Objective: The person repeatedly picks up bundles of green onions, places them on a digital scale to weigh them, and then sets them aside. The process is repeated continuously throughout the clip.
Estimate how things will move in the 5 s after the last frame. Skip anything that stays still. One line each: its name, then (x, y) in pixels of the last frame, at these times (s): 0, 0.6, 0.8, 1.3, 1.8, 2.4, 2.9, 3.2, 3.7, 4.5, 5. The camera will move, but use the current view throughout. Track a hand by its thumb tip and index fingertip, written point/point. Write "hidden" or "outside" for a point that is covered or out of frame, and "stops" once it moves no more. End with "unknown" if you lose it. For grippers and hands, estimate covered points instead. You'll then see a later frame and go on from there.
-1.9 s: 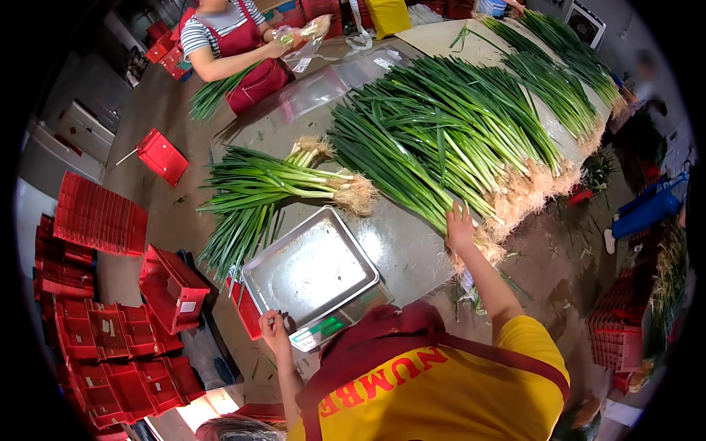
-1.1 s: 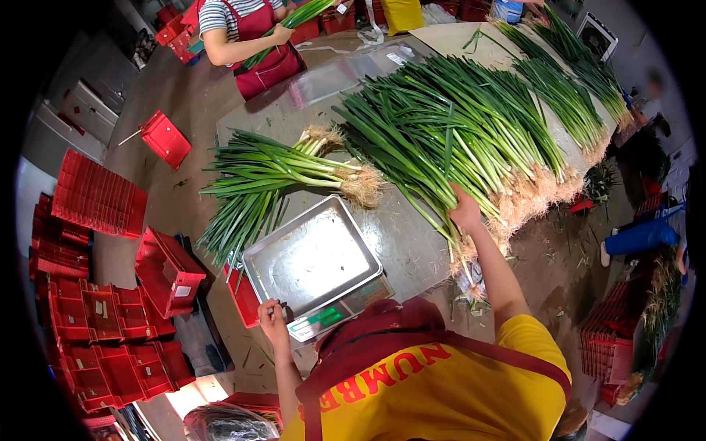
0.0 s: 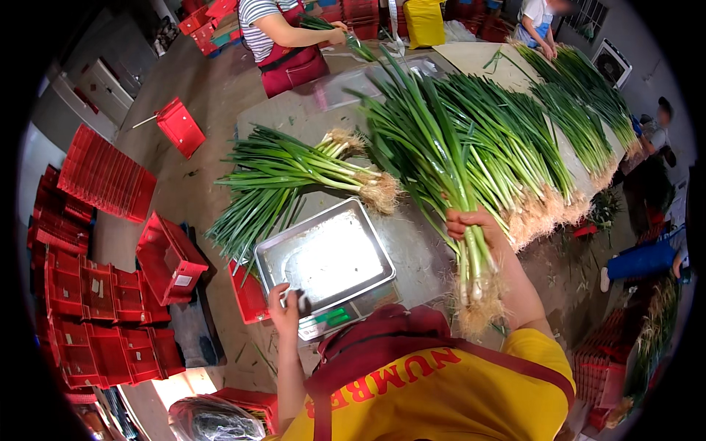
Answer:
bunch of green onions: (450, 182) (323, 268) (307, 274) (319, 268) stops
single green onion: hidden hidden hidden hidden hidden hidden hidden hidden hidden (446, 216) (434, 209)
left hand: (291, 294)/(286, 288) (337, 280)/(329, 253) (334, 277)/(326, 255) (376, 282)/(379, 227) (430, 432)/(518, 400) outside/(491, 414) (353, 331)/(364, 287) (353, 302)/(350, 278) (346, 318)/(341, 301) (349, 318)/(346, 301) (351, 315)/(347, 298)
right hand: (462, 218)/(444, 197) (368, 259)/(360, 244) (401, 230)/(400, 215) (449, 219)/(443, 214) (456, 226)/(447, 222) (445, 228)/(435, 223) (443, 233)/(439, 228) (458, 232)/(463, 224) (476, 209)/(476, 206) (487, 206)/(492, 198) (441, 236)/(446, 232)

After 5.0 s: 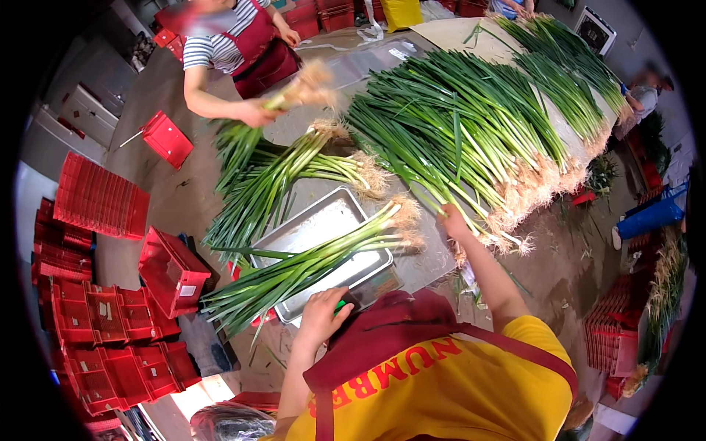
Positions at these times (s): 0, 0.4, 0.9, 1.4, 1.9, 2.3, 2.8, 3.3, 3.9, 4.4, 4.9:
bunch of green onions: (314, 262) (314, 262) (298, 270) (295, 272) (312, 264) (315, 263) (315, 263) (297, 273) stops
single green onion: (425, 190) (401, 171) hidden hidden hidden hidden hidden hidden hidden hidden hidden
single long green onion: hidden hidden hidden hidden hidden hidden (441, 183) (416, 147) (331, 174) (308, 231) (271, 254)
left hand: (351, 307)/(345, 291) (349, 318)/(345, 303) (331, 296)/(328, 284) (284, 277)/(273, 267) (333, 272)/(323, 241) (323, 273)/(316, 253) (319, 274)/(314, 253) (358, 249)/(349, 227) (284, 254)/(277, 243) (298, 258)/(330, 242) (228, 264)/(243, 243)
right hand: (436, 216)/(441, 212) (423, 195)/(423, 192) (356, 249)/(346, 239) (379, 210)/(374, 203) (383, 220)/(377, 206) (408, 203)/(401, 198) (461, 207)/(467, 208) (448, 193)/(439, 195) (418, 194)/(411, 191) (390, 298)/(378, 284) (369, 242)/(354, 227)

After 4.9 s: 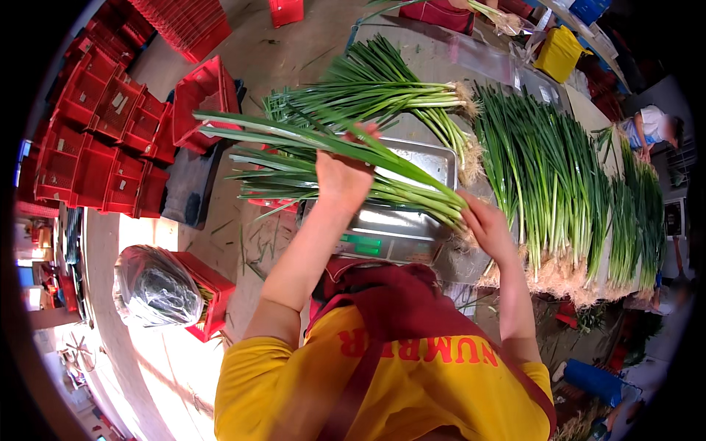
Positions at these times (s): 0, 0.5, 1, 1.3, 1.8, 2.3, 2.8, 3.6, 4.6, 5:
bunch of green onions: (373, 185) (373, 185) (373, 185) (365, 186) (367, 186) (352, 185) (379, 161) (411, 87) (423, 94) (423, 94)
left hand: (324, 130)/(355, 123) (221, 211)/(221, 206) (358, 180)/(355, 149) (398, 208)/(421, 173) (386, 206)/(406, 182) (366, 206)/(389, 171) (373, 179)/(389, 146) (403, 144)/(416, 121) (365, 146)/(361, 125) (356, 174)/(357, 160)
right hand: (462, 214)/(459, 192) (459, 190)/(462, 174) (516, 207)/(515, 199) (512, 240)/(501, 234) (504, 210)/(527, 205) (438, 210)/(432, 192) (452, 172)/(445, 161) (442, 140)/(448, 131) (447, 134)/(473, 118) (493, 245)/(507, 242)

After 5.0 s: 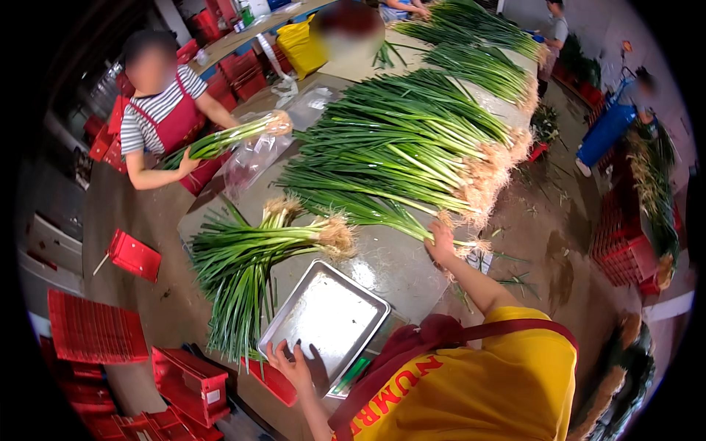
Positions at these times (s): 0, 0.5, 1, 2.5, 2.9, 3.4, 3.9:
bunch of green onions: hidden (389, 182) hidden (408, 223) (403, 237) (406, 240) (372, 256)
right hand: (425, 241)/(429, 225) (429, 207)/(431, 189) (431, 199)/(439, 172) (429, 292)/(425, 274) (423, 298)/(415, 290) (423, 298)/(419, 285) (404, 261)/(396, 267)

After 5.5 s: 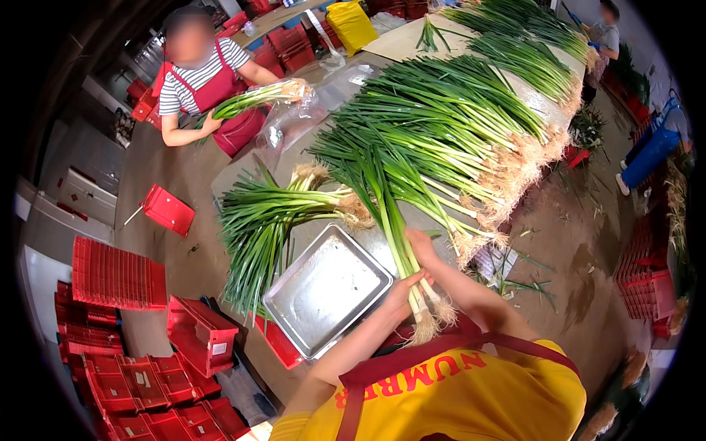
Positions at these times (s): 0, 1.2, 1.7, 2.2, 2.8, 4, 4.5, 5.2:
bunch of green onions: (390, 220) (344, 244) (369, 281) (370, 278) (375, 274) (365, 270) (367, 270) (375, 269)
left hand: (421, 271)/(424, 272) (346, 317)/(338, 307) (347, 381)/(337, 369) (346, 377)/(336, 366) (346, 368)/(336, 358) (348, 372)/(338, 363) stops
right hand: (405, 226)/(403, 239) (458, 230)/(461, 218) (404, 201)/(414, 196) (422, 198)/(423, 188) (443, 193)/(438, 193) (486, 185)/(473, 182) (403, 199)/(402, 189) (429, 177)/(432, 187)

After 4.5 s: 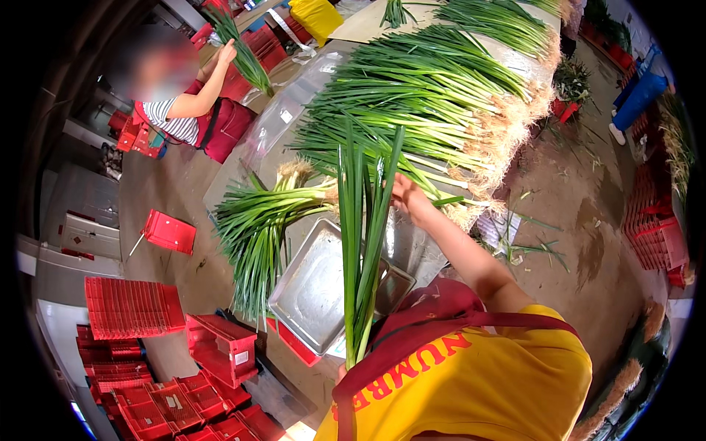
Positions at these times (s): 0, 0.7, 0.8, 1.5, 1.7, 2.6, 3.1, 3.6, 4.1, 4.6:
bunch of green onions: (362, 259) (369, 258) (369, 258) (367, 264) (368, 265) (290, 204) (357, 184) (359, 179) (368, 167) (385, 168)
handful of green onions: hidden hidden hidden hidden hidden hidden (463, 84) (447, 80) (430, 94) (396, 145)
left hand: (360, 365)/(348, 357) (360, 365)/(349, 358) (360, 365)/(349, 357) (360, 364)/(349, 357) (360, 364)/(349, 357) (337, 259)/(323, 254) (398, 221)/(392, 221) (396, 218)/(389, 219) (408, 203)/(405, 205) (418, 206)/(421, 211)
right hand: (386, 182)/(386, 172) (407, 155)/(413, 165) (409, 155)/(413, 164) (422, 157)/(424, 164) (443, 150)/(438, 156) (537, 187)/(534, 184) (457, 175)/(456, 172) (462, 108)/(468, 78) (452, 125)/(456, 117) (410, 196)/(413, 187)

